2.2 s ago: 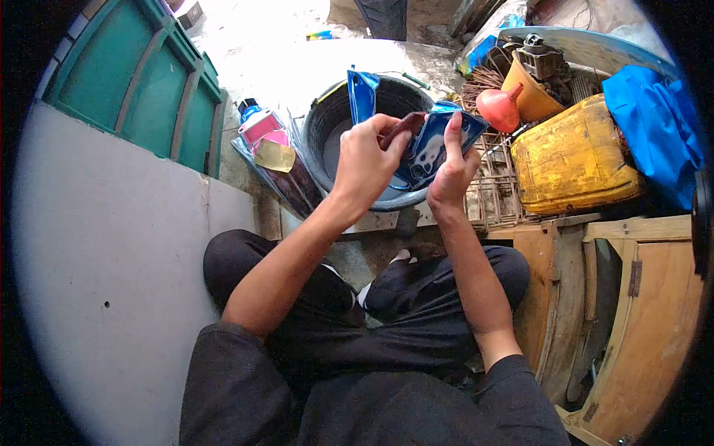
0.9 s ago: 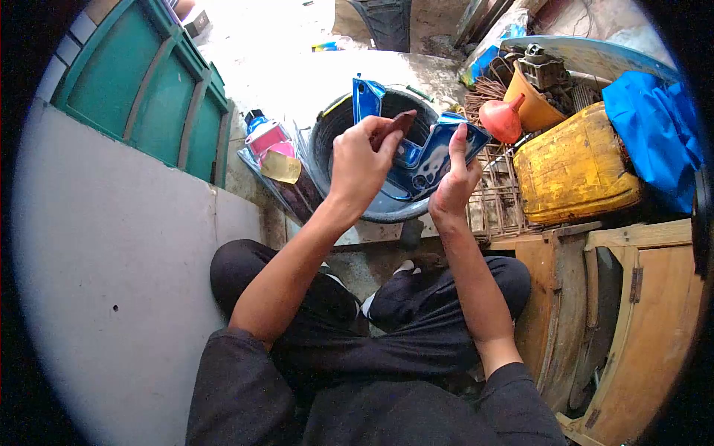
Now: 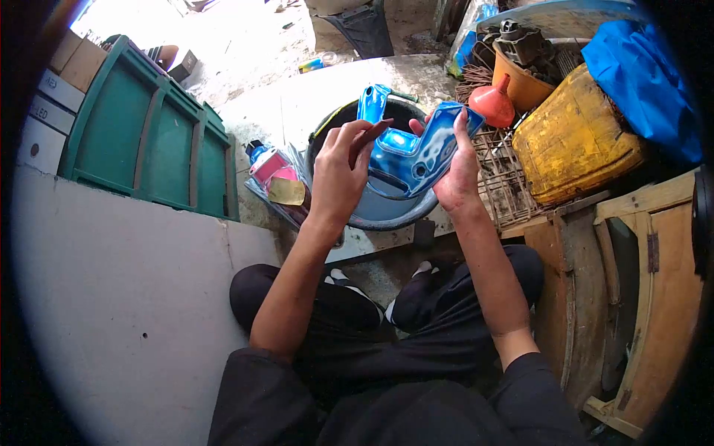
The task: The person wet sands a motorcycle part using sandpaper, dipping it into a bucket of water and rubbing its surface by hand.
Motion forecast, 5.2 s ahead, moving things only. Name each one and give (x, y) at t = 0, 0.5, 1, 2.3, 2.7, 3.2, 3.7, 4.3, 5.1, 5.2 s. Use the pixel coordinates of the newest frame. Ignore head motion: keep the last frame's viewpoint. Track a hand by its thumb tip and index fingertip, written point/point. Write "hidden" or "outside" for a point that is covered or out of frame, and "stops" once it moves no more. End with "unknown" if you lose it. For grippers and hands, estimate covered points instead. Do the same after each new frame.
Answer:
blue U-shaped motorcycle part: (396, 157) (405, 161) (414, 160) (419, 157) (414, 159) (414, 157) (416, 158) (413, 161) (412, 162) (430, 165)
folded brown sandpaper: (371, 134) (387, 143) (383, 146) (386, 140) (391, 142) (383, 137) (385, 137) (373, 135) (374, 134) (412, 161)
left hand: (370, 144)/(367, 124) (383, 161)/(389, 144) (392, 169)/(393, 150) (391, 154)/(395, 135) (391, 151)/(398, 136) (390, 162)/(392, 135) (400, 166)/(402, 133) (388, 159)/(383, 130) (387, 158)/(386, 131) (416, 186)/(422, 158)
right hand: (470, 112)/(434, 114) (469, 114)/(435, 115) (477, 114)/(441, 108) (493, 119)/(454, 108) (491, 120)/(452, 110) (494, 123)/(455, 111) (494, 124)/(455, 112) (490, 125)/(450, 115) stops

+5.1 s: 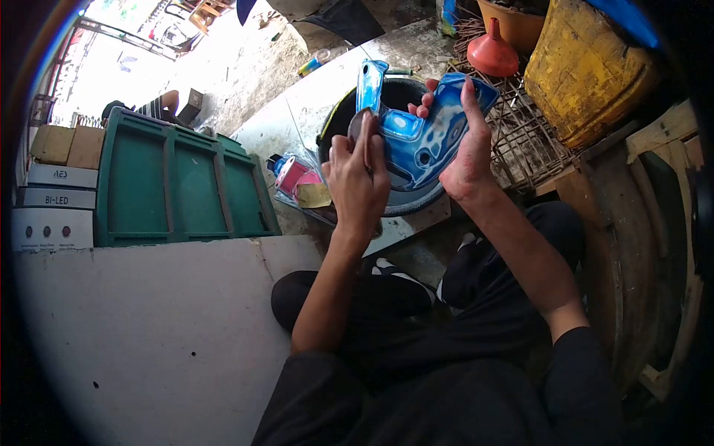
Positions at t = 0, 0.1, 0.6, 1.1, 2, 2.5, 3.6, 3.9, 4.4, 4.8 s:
blue U-shaped motorcycle part: (400, 143) (422, 140) (402, 143) (402, 140) (404, 139) (407, 134) (408, 136) (413, 130) (407, 134) (409, 136)
folded brown sandpaper: (359, 125) (401, 142) (373, 131) (355, 129) (353, 129) (353, 127) (362, 129) (375, 129) (346, 132) (349, 139)
left hand: (379, 144)/(371, 117) (412, 167)/(411, 136) (394, 155)/(379, 124) (371, 145)/(362, 121) (371, 145)/(365, 120) (369, 141)/(361, 117) (381, 146)/(368, 123) (395, 157)/(379, 124) (371, 148)/(354, 126) (371, 152)/(354, 131)
right hand: (472, 81)/(428, 83) (473, 82)/(429, 83) (472, 84)/(429, 85) (478, 82)/(435, 81) (479, 80)/(435, 81) (486, 76)/(443, 76) (485, 79)/(439, 78) (499, 73)/(448, 68) (494, 75)/(442, 72) (497, 72)/(443, 72)

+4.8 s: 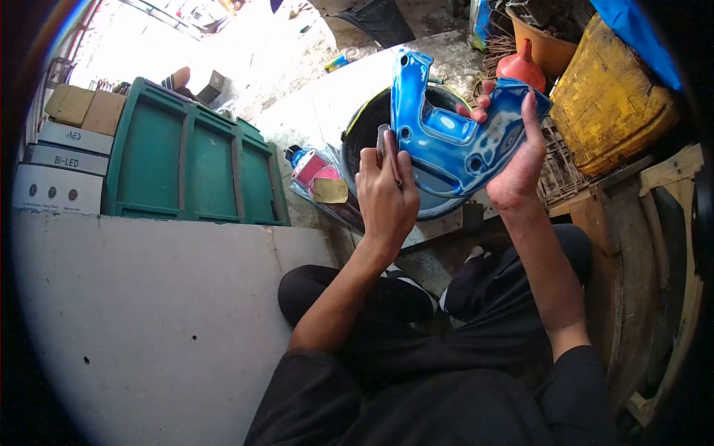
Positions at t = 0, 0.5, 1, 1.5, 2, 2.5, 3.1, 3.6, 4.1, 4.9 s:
blue U-shaped motorcycle part: (445, 144) (437, 145) (432, 159) (459, 160) (454, 160) (462, 162) (451, 158) (450, 156) (451, 157) (447, 161)
folded brown sandpaper: (383, 138) (378, 129) (412, 118) (454, 143) (454, 144) (454, 146) hidden hidden hidden hidden
left hand: (403, 155)/(389, 131) (395, 145)/(385, 120) (409, 150)/(406, 116) (447, 179)/(453, 141) (442, 175)/(443, 138) (452, 185)/(452, 148) (445, 169)/(426, 131) (450, 166)/(422, 126) (442, 162)/(423, 128) (454, 176)/(430, 134)
right hand: (535, 95)/(485, 87) (529, 99)/(480, 90) (508, 99)/(458, 95) (508, 101)/(465, 97) (508, 98)/(464, 94) (504, 99)/(466, 99) (505, 101)/(467, 100) (495, 103)/(455, 106) (480, 107)/(445, 110) (470, 108)/(435, 112)

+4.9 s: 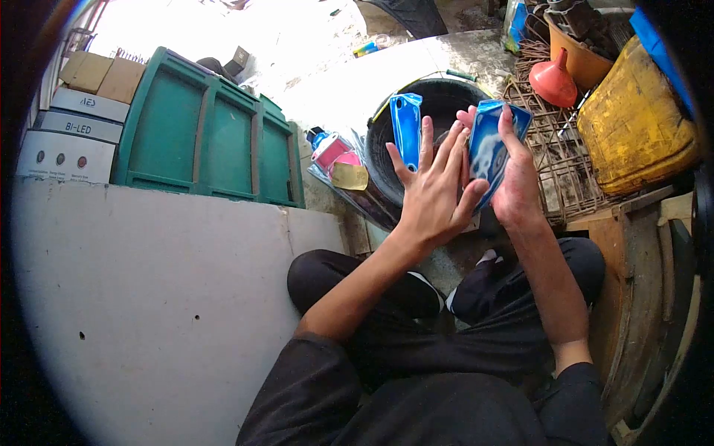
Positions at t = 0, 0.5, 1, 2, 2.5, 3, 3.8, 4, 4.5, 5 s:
blue U-shaped motorcycle part: (479, 162) (477, 160) (479, 162) (476, 155) (477, 153) (472, 156) (472, 148) (490, 155) (454, 148) (462, 142)
folded brown sandpaper: hidden hidden hidden hidden hidden (457, 132) (433, 133) (427, 134) (414, 135) hidden
left hand: (487, 179)/(464, 131) (481, 174)/(460, 133) (489, 184)/(467, 135) (478, 168)/(453, 123) (474, 159)/(457, 121) (468, 157)/(446, 119) (462, 153)/(450, 117) (483, 176)/(474, 134) (427, 133)/(436, 146) (444, 144)/(429, 120)
right hand: (509, 110)/(471, 109) (511, 108)/(477, 106) (509, 111)/(474, 109) (509, 113)/(474, 110) (514, 108)/(481, 104) (514, 108)/(485, 103) (529, 100)/(497, 97) (534, 100)/(503, 99) (508, 96)/(474, 89) (486, 118)/(463, 96)

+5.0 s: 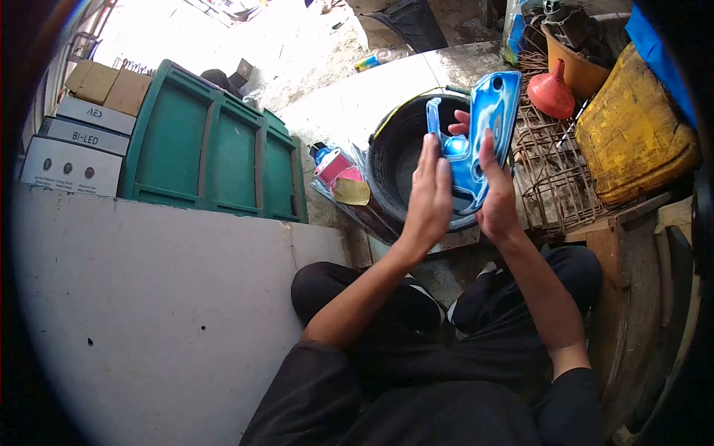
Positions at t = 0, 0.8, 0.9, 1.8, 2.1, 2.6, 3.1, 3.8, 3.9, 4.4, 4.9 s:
blue U-shaped motorcycle part: (459, 162) (472, 162) (475, 163) (466, 169) (454, 163) (464, 155) (469, 151) (448, 149) (456, 155) stops
folded brown sandpaper: hidden hidden hidden (438, 160) (434, 152) (427, 141) (445, 157) hidden hidden hidden (429, 147)
left hand: (442, 162)/(428, 138) (453, 162)/(454, 133) (454, 167)/(455, 140) (432, 162)/(434, 157) (428, 152)/(425, 156) (432, 151)/(420, 135) (450, 163)/(432, 137) (444, 164)/(429, 144) (454, 176)/(440, 156) (454, 170)/(437, 147) (445, 162)/(434, 140)
right hand: (482, 138)/(460, 116) (515, 120)/(470, 111) (514, 120)/(473, 111) (505, 118)/(461, 121) (478, 132)/(444, 131) (495, 123)/(471, 121) (495, 125)/(475, 120) (462, 146)/(445, 146) (470, 142)/(452, 141) stops

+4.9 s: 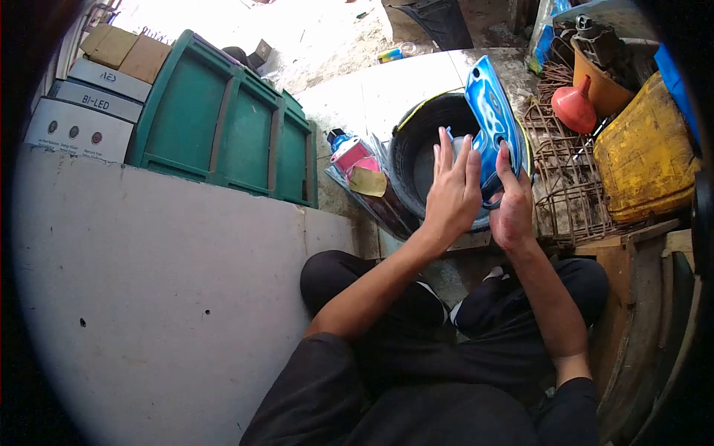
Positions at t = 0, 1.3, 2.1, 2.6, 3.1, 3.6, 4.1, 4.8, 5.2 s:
blue U-shaped motorcycle part: (488, 158) (487, 151) (483, 156) (486, 153) (494, 147) (495, 145) (511, 140) (518, 135) (521, 139)
folded brown sandpaper: (460, 145) (461, 139) (449, 139) (451, 141) (447, 130) (435, 119) (431, 118) (449, 129) (430, 118)
left hand: (476, 161)/(464, 139) (468, 151)/(458, 133) (457, 160)/(450, 137) (460, 162)/(454, 146) (457, 154)/(456, 134) (448, 140)/(445, 118) (450, 139)/(440, 110) (467, 156)/(464, 119) (444, 140)/(441, 114)
right hand: (506, 148)/(487, 140) (514, 143)/(497, 134) (512, 145)/(495, 133) (511, 148)/(496, 135) (529, 136)/(510, 123) (542, 130)/(515, 116) (557, 124)/(527, 107) (570, 118)/(522, 94) (571, 119)/(522, 98)

